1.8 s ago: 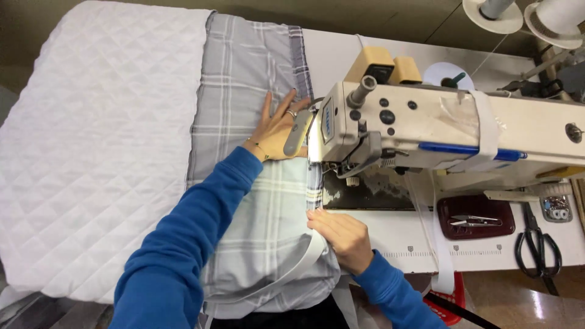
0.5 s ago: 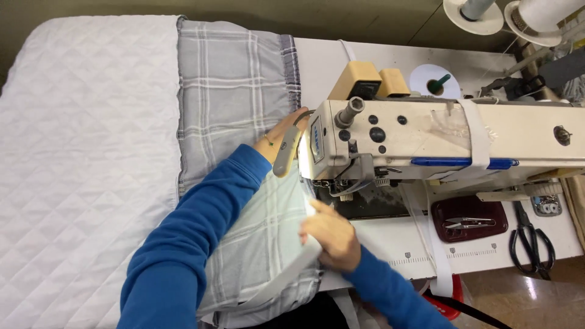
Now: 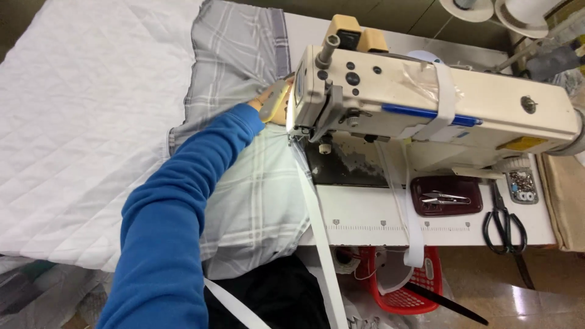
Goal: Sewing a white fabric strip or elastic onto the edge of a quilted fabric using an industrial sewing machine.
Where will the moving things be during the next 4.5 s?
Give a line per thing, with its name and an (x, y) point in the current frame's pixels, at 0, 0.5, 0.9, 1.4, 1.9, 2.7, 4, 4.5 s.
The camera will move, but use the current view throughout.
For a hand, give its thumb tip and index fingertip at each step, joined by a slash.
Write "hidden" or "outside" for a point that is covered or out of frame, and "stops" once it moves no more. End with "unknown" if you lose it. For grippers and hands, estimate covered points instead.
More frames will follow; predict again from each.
white quilted cover with gray plaid border: (151, 137) (144, 128) (145, 144) (169, 130) (152, 167) (164, 172) (153, 165) (150, 170)
white elastic strip: (300, 223) (316, 234) (299, 224) (306, 232) (313, 239) (307, 241) (312, 249) (305, 244)
left hand: (297, 69)/(300, 80) (286, 60)/(263, 48) (50, 128)/outside (241, 51)/(243, 46) (40, 77)/(25, 77) (308, 271)/(305, 249) (310, 184)/(292, 161) (304, 186)/(304, 179)

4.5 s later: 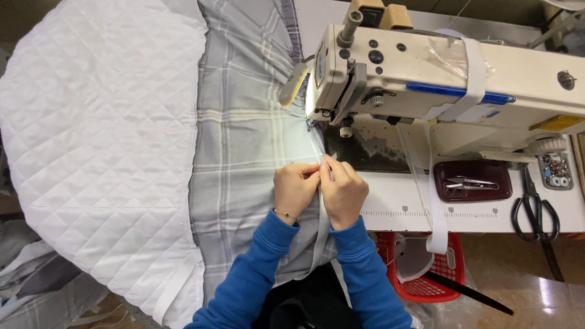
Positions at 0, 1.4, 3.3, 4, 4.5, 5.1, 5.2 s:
white quilted cover with gray plaid border: (174, 155) (187, 121) (169, 145) (173, 151) (175, 154) (181, 158) (182, 161)
white elastic strip: (323, 228) (312, 200) (325, 215) (313, 214) (314, 217) (315, 269) (316, 272)
left hand: (322, 172)/(322, 164) (314, 111)/(312, 78) (43, 75)/(40, 77) (308, 242)/(305, 229) (310, 246)/(308, 229) (318, 252)/(319, 261) (321, 256)/(314, 270)
right hand: (325, 162)/(326, 158) (314, 167)/(305, 164) (316, 279)/(310, 280) (323, 238)/(323, 244) (320, 244)/(325, 237) (319, 252)/(322, 245) (320, 253)/(322, 245)

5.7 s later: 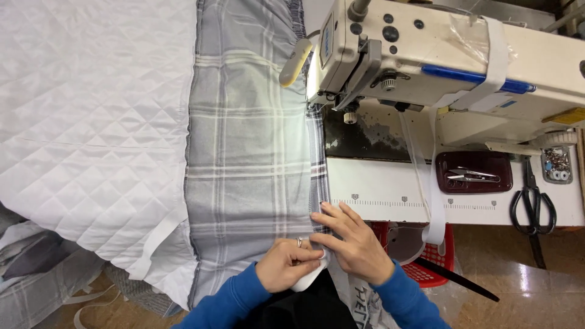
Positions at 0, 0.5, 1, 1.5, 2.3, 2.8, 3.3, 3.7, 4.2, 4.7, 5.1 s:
white quilted cover with gray plaid border: (169, 142) (160, 119) (168, 92) (179, 90) (172, 75) (194, 45) (154, 123) (161, 125) (168, 132) (174, 129) (181, 130)
white elastic strip: (311, 272) (304, 248) (306, 229) hidden hidden (325, 136) (326, 203) (328, 215) (302, 205) (337, 224) (338, 238)
left hand: (321, 262)/(326, 262) (308, 99)/(311, 50) (302, 83)/(311, 68) (315, 44)/(316, 37) (58, 106)/(59, 108) outside (266, 181)/(263, 137) (302, 217)/(292, 224) (294, 228)/(295, 212) (332, 248)/(337, 233) (336, 244)/(340, 227)
right hand: (329, 236)/(312, 236) (318, 229)/(302, 220) (313, 219)/(297, 217) (321, 182)/(299, 173) (293, 176)/(295, 183) (327, 173)/(310, 180) (300, 306)/(294, 301) (320, 283)/(317, 269) (300, 222)/(302, 215) (344, 238)/(354, 231) (348, 235)/(353, 228)

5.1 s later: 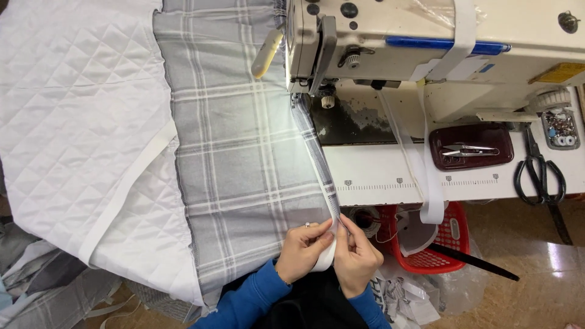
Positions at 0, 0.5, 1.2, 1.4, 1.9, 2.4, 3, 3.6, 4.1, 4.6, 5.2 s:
white quilted cover with gray plaid border: (165, 137) (165, 143) (156, 143) (149, 132) (154, 106) (160, 96) (159, 91) (135, 118) (147, 132) (169, 141) (166, 137)
white elastic strip: (331, 228) (320, 260) (307, 262) (300, 256) (295, 226) (287, 187) (280, 167) (295, 190) (311, 191) (308, 196) (310, 247)
left hand: (331, 235)/(334, 218) (326, 238)/(333, 240) (305, 231)/(297, 235) (273, 96)/(268, 78) (288, 71)/(292, 52) (306, 27)/(294, 18) outside (286, 175)/(285, 145) (302, 205)/(291, 214) (303, 220)/(301, 202) (317, 227)/(322, 226)
right hand: (341, 225)/(344, 217) (325, 230)/(328, 224) (318, 234)/(305, 225) (308, 233)/(297, 226) (295, 208)/(289, 203) (294, 167)/(284, 159) (289, 139)/(282, 132) (276, 292)/(271, 288) (318, 262)/(309, 240) (321, 220)/(320, 225) (314, 224)/(318, 217)

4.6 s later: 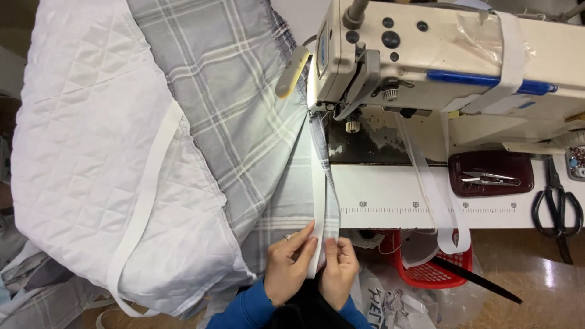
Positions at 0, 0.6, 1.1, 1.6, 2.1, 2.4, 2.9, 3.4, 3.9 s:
white quilted cover with gray plaid border: (178, 151) (176, 150) (171, 148) (159, 124) (163, 119) (162, 125) (159, 124) (166, 117) (173, 102)
white elastic strip: (318, 215) (319, 272) (295, 254) (312, 245) (313, 241) (313, 243) (308, 236) (302, 223) (304, 202)
left hand: (313, 242)/(311, 222) (326, 249)/(331, 249) (310, 222)/(301, 228) (303, 96)/(303, 64) (304, 85)/(314, 63) (299, 84)/(312, 64) (285, 61)/(298, 54) (292, 53)/(324, 40) (327, 23)/(317, 16)
right hand: (329, 239)/(327, 244) (325, 249)/(329, 243) (320, 235)/(308, 223) (322, 226)/(302, 224) (330, 231)/(305, 225) (325, 230)/(307, 225) (314, 219)/(301, 214) (326, 209)/(300, 197) (329, 175)/(305, 161)

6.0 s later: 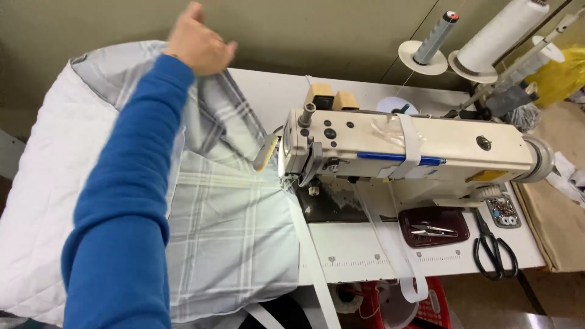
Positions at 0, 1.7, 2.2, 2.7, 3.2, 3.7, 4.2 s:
white quilted cover with gray plaid border: (155, 187) (108, 288) (156, 242) (162, 234) (159, 232) (157, 225) (163, 231)
white elastic strip: (313, 260) (268, 319) (290, 265) (288, 265) (283, 266) (279, 262) (272, 243)
left hand: (238, 51)/(216, 59) outside (294, 300)/(294, 298) (280, 303)/(278, 291) (282, 297)/(283, 284) (277, 287)/(278, 278) (267, 253)/(268, 252)
right hand: (324, 325)/(323, 308) outside (342, 321)/(335, 325) (310, 220)/(314, 222) (316, 281)/(321, 278) (369, 295)/(354, 312) outside/(336, 328)

